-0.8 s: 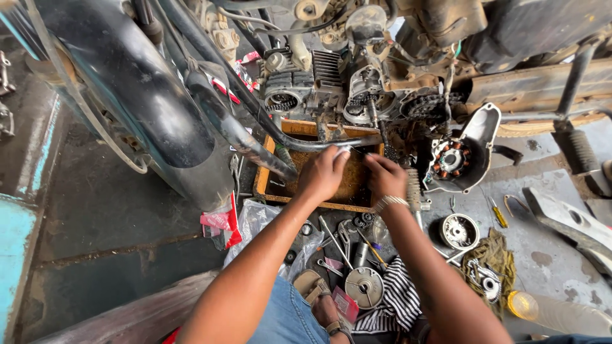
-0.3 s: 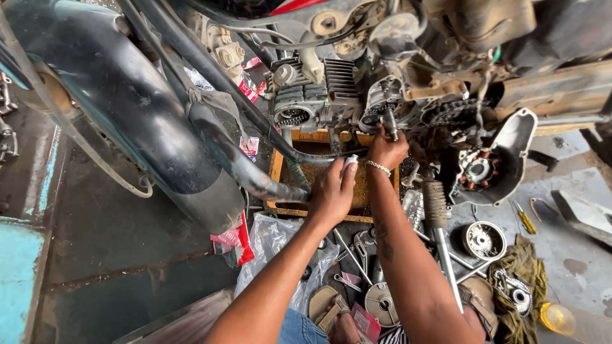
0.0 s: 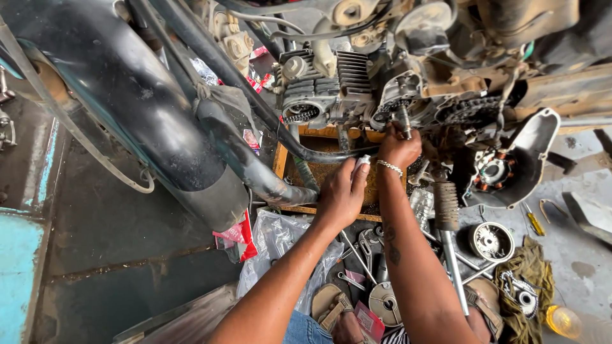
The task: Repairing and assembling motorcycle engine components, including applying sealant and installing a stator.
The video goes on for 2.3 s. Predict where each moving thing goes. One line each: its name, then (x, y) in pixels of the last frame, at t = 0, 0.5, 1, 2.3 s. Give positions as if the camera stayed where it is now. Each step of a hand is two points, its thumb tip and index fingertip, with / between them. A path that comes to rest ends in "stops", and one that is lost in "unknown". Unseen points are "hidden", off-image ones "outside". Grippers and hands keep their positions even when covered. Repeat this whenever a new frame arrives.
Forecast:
right hand: (389, 123)/(397, 125) (391, 122)/(398, 128) (388, 124)/(395, 127) (362, 149)/(392, 130)

